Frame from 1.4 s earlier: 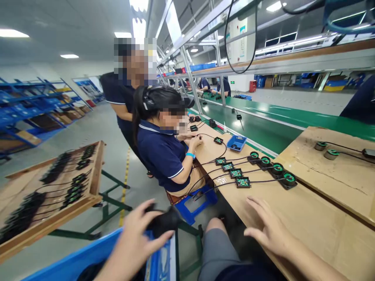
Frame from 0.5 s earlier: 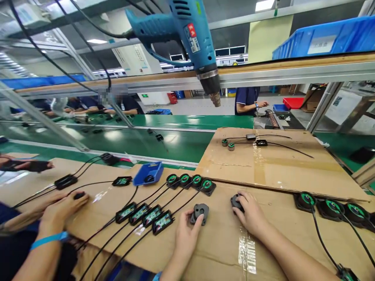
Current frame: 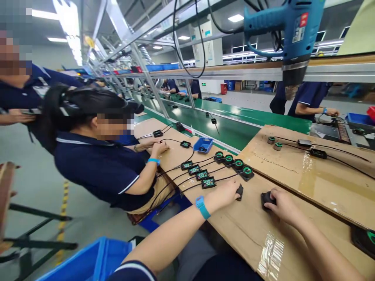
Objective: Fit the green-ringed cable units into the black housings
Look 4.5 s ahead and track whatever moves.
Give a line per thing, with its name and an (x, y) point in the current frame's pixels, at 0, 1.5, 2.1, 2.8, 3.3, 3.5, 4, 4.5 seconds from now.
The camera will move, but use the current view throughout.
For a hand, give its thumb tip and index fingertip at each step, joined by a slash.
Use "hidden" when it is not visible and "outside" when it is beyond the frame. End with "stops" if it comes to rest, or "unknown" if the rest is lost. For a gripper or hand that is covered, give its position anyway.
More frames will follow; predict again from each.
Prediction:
black square housing: (268, 200) (258, 201) (261, 199) (258, 207) (260, 210) (260, 209) (263, 203) (264, 209)
green-ringed cable unit: (278, 146) (277, 147) (283, 199) (261, 202) (260, 205) (260, 205) (265, 200) (265, 206)
right hand: (267, 202)/(273, 202) (275, 145)/(277, 146) (279, 201)/(284, 188) (259, 207)/(259, 197) (255, 208)/(261, 207) (256, 212)/(260, 200) (265, 204)/(265, 196) (274, 220)/(272, 202)

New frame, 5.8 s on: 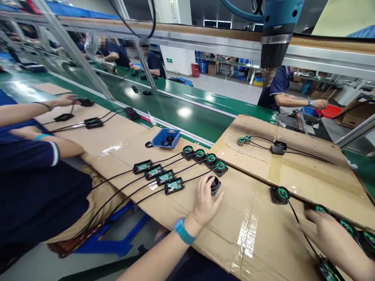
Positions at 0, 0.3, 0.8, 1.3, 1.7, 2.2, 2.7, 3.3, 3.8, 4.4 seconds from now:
black square housing: (214, 185) (222, 191) (221, 189) (222, 191) (222, 195) (220, 194) (229, 193) (230, 192) (242, 143) (229, 183)
green-ringed cable unit: (241, 141) (241, 141) (240, 155) (232, 195) (223, 202) (219, 199) (224, 195) (230, 192) (248, 144) (232, 183)
left hand: (222, 194)/(218, 179) (224, 195)/(223, 180) (227, 197)/(217, 175) (225, 198)/(223, 184) (221, 197)/(223, 187) (221, 196)/(222, 187) (218, 208)/(210, 178) (209, 202)/(209, 181) (269, 221)/(260, 195) (187, 193)/(181, 192)

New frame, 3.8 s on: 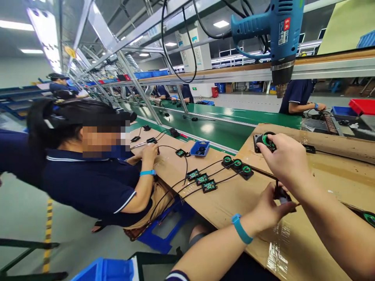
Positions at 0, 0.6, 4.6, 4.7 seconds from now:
black square housing: (263, 143) (256, 185) (235, 169) (235, 169)
green-ringed cable unit: (268, 140) (258, 181) (235, 166) (235, 166)
left hand: (297, 209)/(286, 189) (220, 190)/(215, 190) unknown
right hand: (261, 145)/(265, 141) (254, 182)/(258, 180) (241, 172)/(243, 168) (241, 173)/(243, 168)

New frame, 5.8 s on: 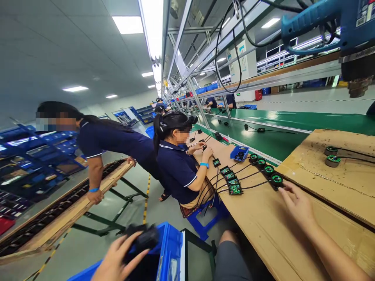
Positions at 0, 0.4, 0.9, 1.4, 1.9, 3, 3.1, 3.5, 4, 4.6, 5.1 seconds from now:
black square housing: hidden (284, 234) (280, 227) (274, 228) (282, 234) (282, 230) (282, 230) (282, 230) (282, 230) (283, 229) (288, 216)
black square housing: (134, 237) (288, 216) (288, 207) (278, 199) stops
black square housing: (148, 238) (303, 242) (333, 248) (328, 242) (328, 232) (319, 217) stops
green-ringed cable unit: (333, 161) (333, 161) (333, 161) (333, 161) (333, 161) (333, 161) (333, 161) (333, 161) (329, 159) (354, 221) (321, 256)
left hand: (146, 245)/(143, 233) (298, 258)/(299, 225) (284, 217)/(277, 201) (282, 233)/(270, 218) (282, 243)/(280, 237) (252, 176)/(257, 181) (250, 172)/(254, 174) (235, 144)/(238, 146) (236, 147)/(236, 150) (290, 246)/(280, 213) (300, 229)/(289, 207)
right hand: (281, 190)/(283, 184) (297, 246)/(298, 225) (326, 257)/(329, 238) (321, 250)/(325, 252) (317, 230)/(330, 237) (256, 185)/(257, 183) (250, 186)/(250, 182) (300, 155)/(302, 150) (325, 164)/(331, 159) (343, 229)/(342, 210) (318, 264)/(310, 240)

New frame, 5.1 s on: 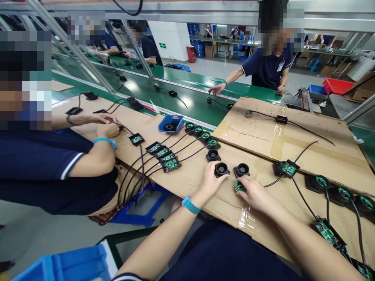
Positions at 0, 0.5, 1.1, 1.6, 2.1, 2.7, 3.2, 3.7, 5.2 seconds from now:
black square housing: (221, 169) (220, 172) (219, 176) (221, 177) (221, 177) (222, 176) (224, 174) (223, 176) (222, 178)
green-ringed cable unit: (240, 186) (235, 164) (222, 172) (223, 175) (225, 172) (228, 170) (236, 164) (225, 174) (223, 176)
left hand: (229, 175)/(222, 163) (225, 178)/(222, 165) (223, 180)/(223, 166) (225, 182)/(223, 168) (226, 182)/(224, 168) (225, 182)/(224, 167) (230, 182)/(223, 165) (223, 180)/(223, 167) (226, 182)/(224, 168)
right hand: (239, 191)/(235, 179) (232, 168)/(232, 159) (222, 177)/(223, 169) (227, 180)/(224, 169) (232, 170)/(231, 172) (228, 174)/(227, 162) (234, 169)/(235, 159) (222, 179)/(226, 170) (222, 184)/(222, 169)

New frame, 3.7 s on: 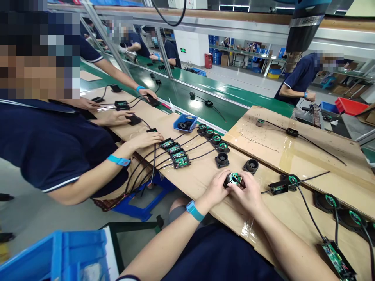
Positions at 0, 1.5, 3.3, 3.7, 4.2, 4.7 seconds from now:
black square housing: (230, 181) (229, 182) (238, 187) (279, 185) (288, 181) (299, 187)
green-ringed cable unit: (235, 179) (231, 180) (243, 186) (280, 184) (292, 180) (298, 184)
left hand: (230, 185)/(232, 172) (233, 187)/(232, 173) (236, 191)/(239, 179) (270, 187)/(282, 181) (279, 185)/(287, 177) (299, 199)/(305, 188)
right hand: (231, 183)/(235, 175) (229, 188)/(231, 173) (297, 213)/(291, 208) (310, 240)/(301, 239) (277, 200)/(284, 181) (307, 211)/(310, 194)

